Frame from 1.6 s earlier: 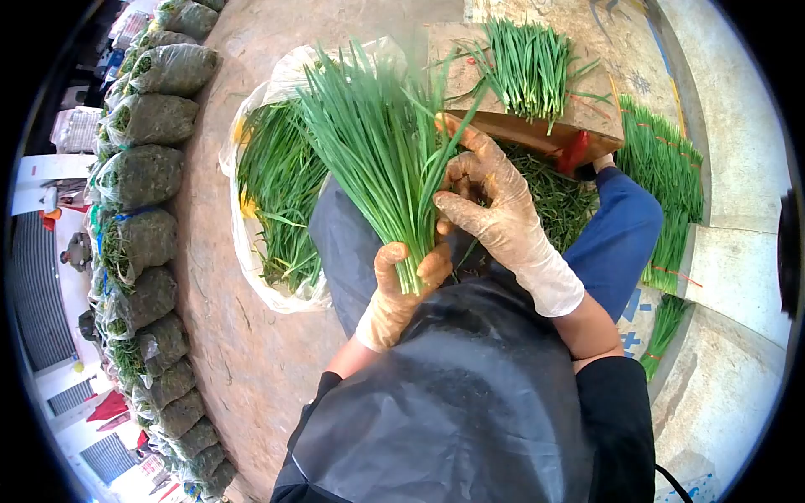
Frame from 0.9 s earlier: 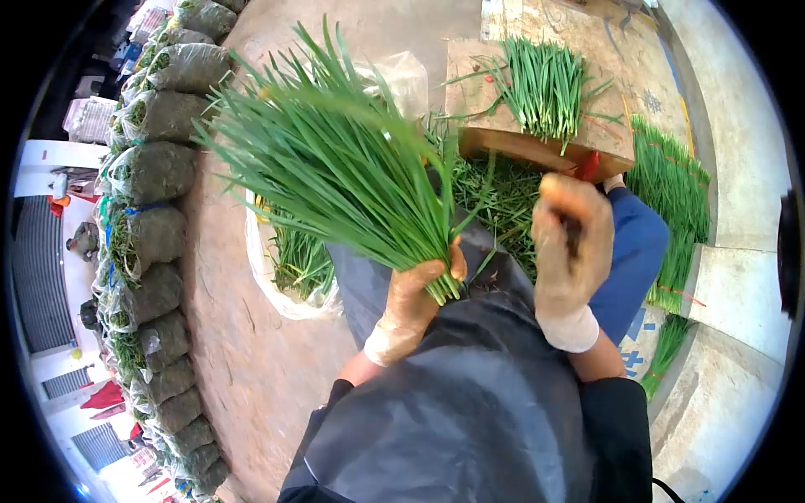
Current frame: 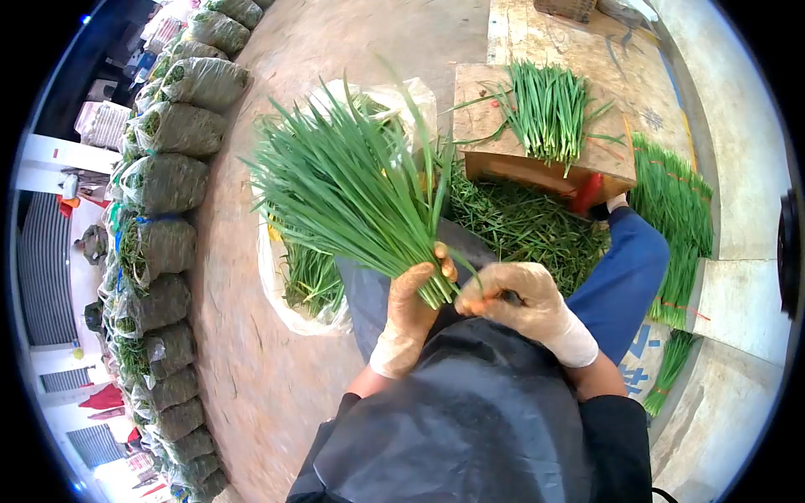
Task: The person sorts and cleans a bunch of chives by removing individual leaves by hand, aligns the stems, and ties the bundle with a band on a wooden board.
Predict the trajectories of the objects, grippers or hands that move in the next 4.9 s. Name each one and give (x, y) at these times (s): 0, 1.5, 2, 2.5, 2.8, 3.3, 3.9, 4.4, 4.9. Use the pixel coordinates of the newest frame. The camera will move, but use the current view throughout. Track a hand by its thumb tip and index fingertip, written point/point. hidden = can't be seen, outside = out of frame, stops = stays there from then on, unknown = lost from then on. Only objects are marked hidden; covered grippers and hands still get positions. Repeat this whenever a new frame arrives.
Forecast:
bunch of green chives: (365, 195) (448, 229) (449, 225) (465, 247) (455, 244) (425, 252) (434, 240) (465, 237) (468, 245)
left hand: (426, 267)/(438, 247) (451, 336)/(451, 321) (440, 338)/(444, 314) (435, 347)/(440, 325) (423, 350)/(434, 327) (411, 346)/(423, 322) (424, 344)/(429, 325) (374, 280)/(374, 234) (369, 281)/(370, 248)
right hand: (474, 310)/(476, 299) (517, 180)/(528, 154) (539, 206)/(538, 197) (541, 211)/(553, 171) (586, 212)/(583, 198) (546, 219)/(551, 195) (497, 251)/(500, 240) (617, 204)/(623, 181) (548, 271)/(555, 240)

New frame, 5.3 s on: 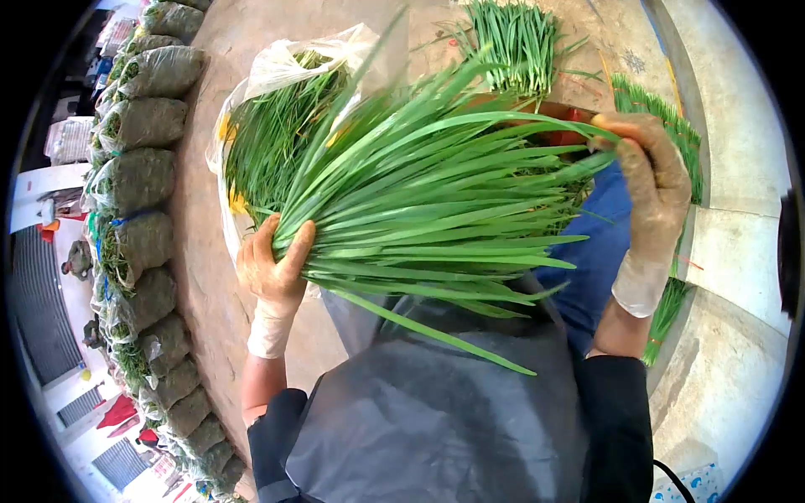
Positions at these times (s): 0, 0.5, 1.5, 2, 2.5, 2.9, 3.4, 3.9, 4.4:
bunch of green chives: (402, 207) (407, 207) (392, 233) (382, 240) (374, 215) (354, 235) (395, 206) (354, 212) (357, 218)
left hand: (300, 243)/(310, 222) (288, 244)/(299, 219) (296, 276)/(242, 241) (278, 261)/(282, 249) (265, 235)/(280, 216) (295, 228)/(322, 209) (281, 219)/(282, 185) (265, 240)/(238, 213) (263, 249)/(237, 231)
right hand: (607, 146)/(607, 120) (567, 239)/(579, 188) (605, 182)/(606, 152) (499, 336)/(464, 314) (563, 176)/(569, 158) (391, 233)/(382, 201) (512, 131)/(506, 103) (459, 208)/(468, 170) (512, 237)/(518, 202)

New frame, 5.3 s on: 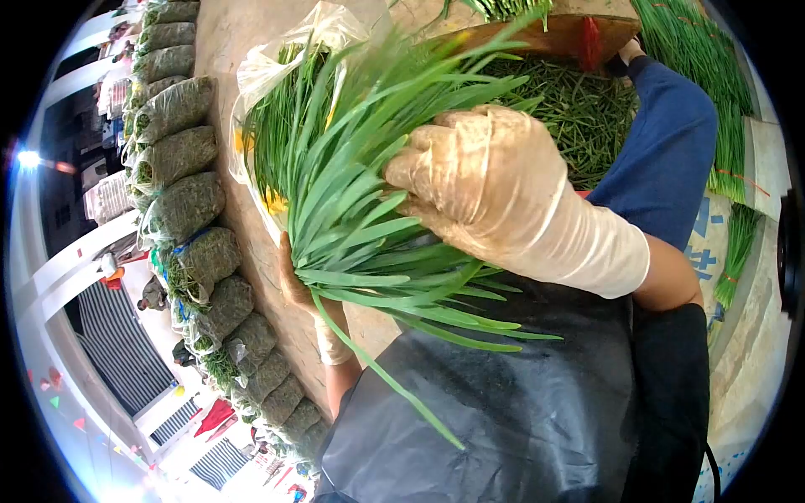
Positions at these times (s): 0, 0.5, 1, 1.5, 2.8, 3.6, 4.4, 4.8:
bunch of green chives: (365, 201) (384, 204) (375, 201) (380, 194) (384, 208) (395, 226) stops
left hand: (306, 257)/(282, 237) (311, 252)/(277, 240) (313, 251)/(279, 240) (315, 247)/(281, 233) (301, 262)/(272, 250) (297, 265)/(276, 255) (303, 261)/(276, 250) (297, 265)/(279, 255)
right hand: (412, 192)/(405, 166) (502, 204)/(497, 144) (427, 234)/(404, 206) (477, 204)/(478, 142) (525, 141)/(529, 97) (552, 171)/(555, 107) (414, 187)/(417, 162) (472, 116)/(437, 64)

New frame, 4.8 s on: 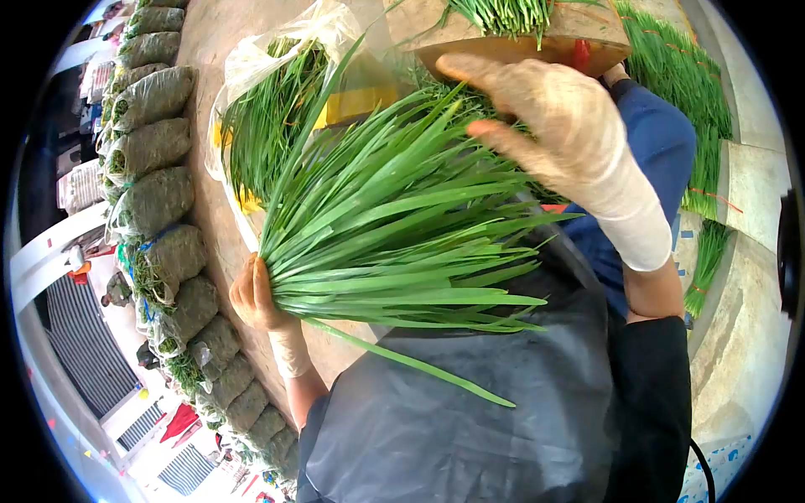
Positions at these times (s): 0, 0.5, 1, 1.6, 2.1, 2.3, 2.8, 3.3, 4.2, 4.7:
bunch of green chives: (377, 233) (377, 240) (378, 239) (363, 245) (352, 228) (353, 230) (347, 226) (265, 153) (299, 128) (315, 108)
left hand: (276, 268)/(259, 257) (273, 275)/(253, 264) (274, 275)/(255, 267) (276, 267)/(266, 256) (254, 272)/(231, 265) (254, 275)/(232, 267) (256, 272)/(234, 267) (314, 235)/(293, 224) (464, 173)/(384, 73) (432, 140)/(378, 78)
right hand: (479, 127)/(455, 73) (499, 104)/(494, 76) (457, 95)/(452, 77) (380, 212)/(389, 186) (524, 133)/(523, 91) (464, 147)/(464, 117) (463, 249)/(452, 216) (528, 85)/(527, 56) (426, 162)/(412, 73) (440, 195)/(422, 101)

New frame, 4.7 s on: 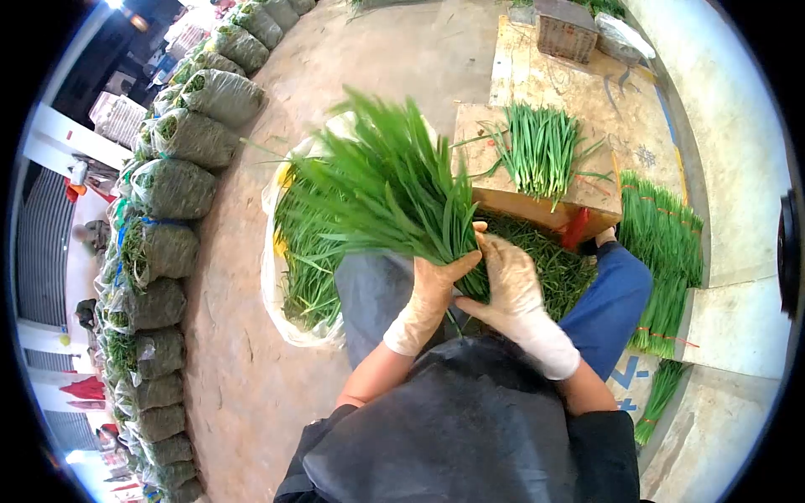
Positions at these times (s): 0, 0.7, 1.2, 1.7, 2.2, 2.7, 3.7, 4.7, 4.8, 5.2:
bunch of green chives: (415, 207) (419, 195) (445, 193) (445, 189) (436, 182) (434, 185) (469, 172) (464, 152) (471, 152) (504, 162)
left hand: (483, 258)/(460, 207) (473, 247)/(470, 228) (489, 250)/(482, 234) (484, 244)/(474, 225) (466, 236)/(461, 221) (482, 238)/(467, 218) (489, 237)/(479, 219) (480, 218)/(469, 199) (477, 216)/(467, 198) (488, 210)/(478, 185)
right hand: (466, 296)/(481, 232) (457, 255)/(468, 244) (546, 359)/(542, 361) (475, 257)/(501, 225) (498, 329)/(504, 302) (456, 198)/(462, 169) (542, 281)/(556, 240) (592, 306)/(581, 302) (531, 279)/(533, 266) (509, 226)/(537, 206)

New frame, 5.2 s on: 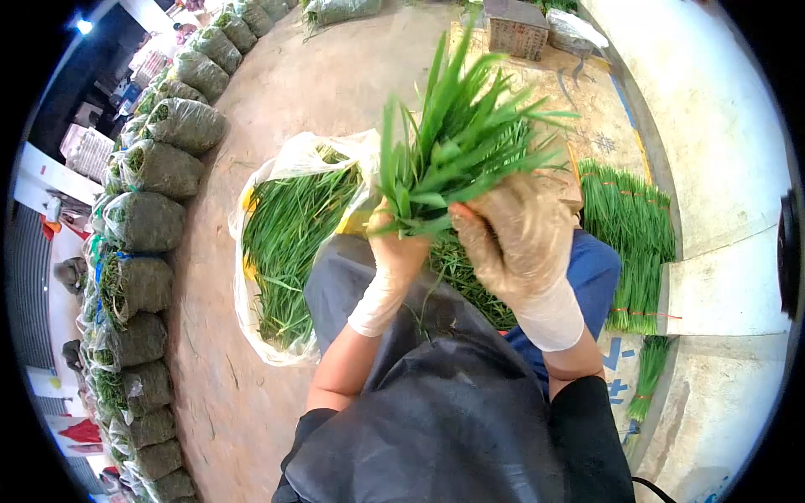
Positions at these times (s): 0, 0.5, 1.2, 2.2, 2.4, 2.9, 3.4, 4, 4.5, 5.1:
bunch of green chives: (447, 163) (427, 190) (438, 190) (427, 213) (423, 216) (434, 219) (420, 139) (473, 208) (456, 239) (437, 247)
left hand: (436, 211)/(423, 188) (371, 190)/(344, 155) (399, 195)/(372, 155) (382, 199)/(399, 162) (375, 202)/(393, 164) (390, 203)/(407, 169) (458, 192)/(450, 177) (423, 172)/(434, 143) (404, 199)/(419, 175) (391, 204)/(408, 186)
right hand: (446, 221)/(470, 198) (576, 285)/(584, 258) (453, 237)/(465, 225) (574, 253)/(588, 226) (506, 268)/(518, 252) (480, 254)/(495, 243) (457, 247)/(478, 186) (619, 219)/(617, 199) (543, 247)/(576, 202) (524, 287)/(548, 252)

